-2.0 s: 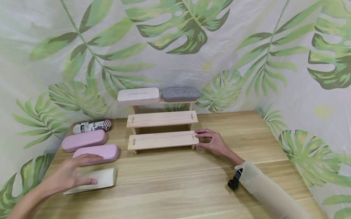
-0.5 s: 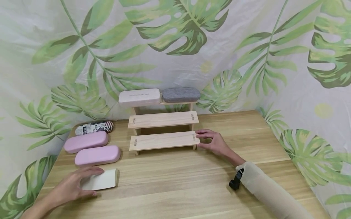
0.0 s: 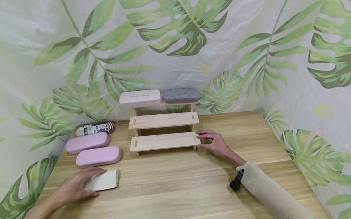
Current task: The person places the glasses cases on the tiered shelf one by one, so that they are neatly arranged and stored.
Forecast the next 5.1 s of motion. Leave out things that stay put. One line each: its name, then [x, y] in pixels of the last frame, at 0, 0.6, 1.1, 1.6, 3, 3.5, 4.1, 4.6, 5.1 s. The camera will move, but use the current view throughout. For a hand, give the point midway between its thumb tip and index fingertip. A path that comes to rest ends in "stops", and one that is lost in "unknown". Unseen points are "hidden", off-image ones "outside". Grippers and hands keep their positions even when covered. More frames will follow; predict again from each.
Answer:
flat white glasses case: [95, 181] [96, 181] [96, 180] [99, 177] [110, 161] [118, 152] [127, 144] [134, 137] [142, 129]
left hand: [97, 181] [98, 180] [99, 179] [101, 175] [110, 158] [118, 150] [126, 142] [133, 137] [141, 129]

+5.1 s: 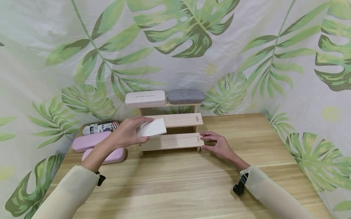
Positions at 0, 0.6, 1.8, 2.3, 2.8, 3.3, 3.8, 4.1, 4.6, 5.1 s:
flat white glasses case: [147, 129] [156, 126] [172, 122] [178, 121] [182, 120] [184, 119] [187, 119] stops
left hand: [145, 129] [154, 125] [170, 122] [176, 120] [180, 119] [183, 119] [185, 119] [186, 118] [189, 118] [190, 119]

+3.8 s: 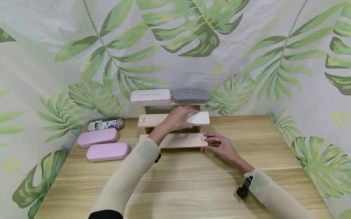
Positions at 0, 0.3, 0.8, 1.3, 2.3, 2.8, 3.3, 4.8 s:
left hand: [190, 118] [191, 118] [193, 118] [194, 118] [190, 118] [180, 119] [168, 121] [132, 128]

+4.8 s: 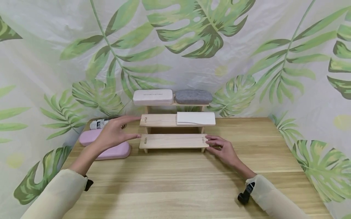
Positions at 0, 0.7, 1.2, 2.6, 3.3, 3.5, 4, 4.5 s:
pink glasses case: [110, 151] [110, 151] [110, 151] [110, 150] [110, 150] [110, 150] [107, 146] [108, 142]
left hand: [134, 127] [120, 134] [117, 140] [111, 148] [110, 149] [110, 150] [107, 146] [107, 141]

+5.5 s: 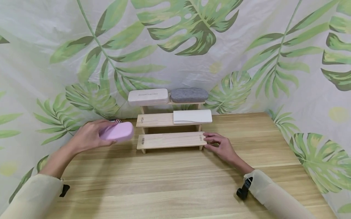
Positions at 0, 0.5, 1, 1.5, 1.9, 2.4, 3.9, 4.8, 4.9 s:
pink glasses case: [112, 133] [117, 129] [124, 124] [131, 121] [137, 120] [142, 119] [152, 118] stops
left hand: [111, 133] [116, 129] [123, 124] [130, 120] [136, 120] [141, 120] [151, 119] stops

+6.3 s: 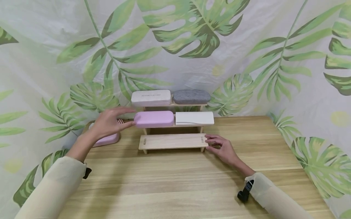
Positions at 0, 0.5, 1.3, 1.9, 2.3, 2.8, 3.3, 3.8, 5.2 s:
pink glasses case: [99, 139] [99, 139] [99, 139] [99, 138] [99, 137] [99, 139] [99, 139] [100, 139] [117, 140]
left hand: [129, 118] [122, 121] [106, 128] [99, 133] [97, 136] [96, 138] [96, 139] [95, 139] [112, 140]

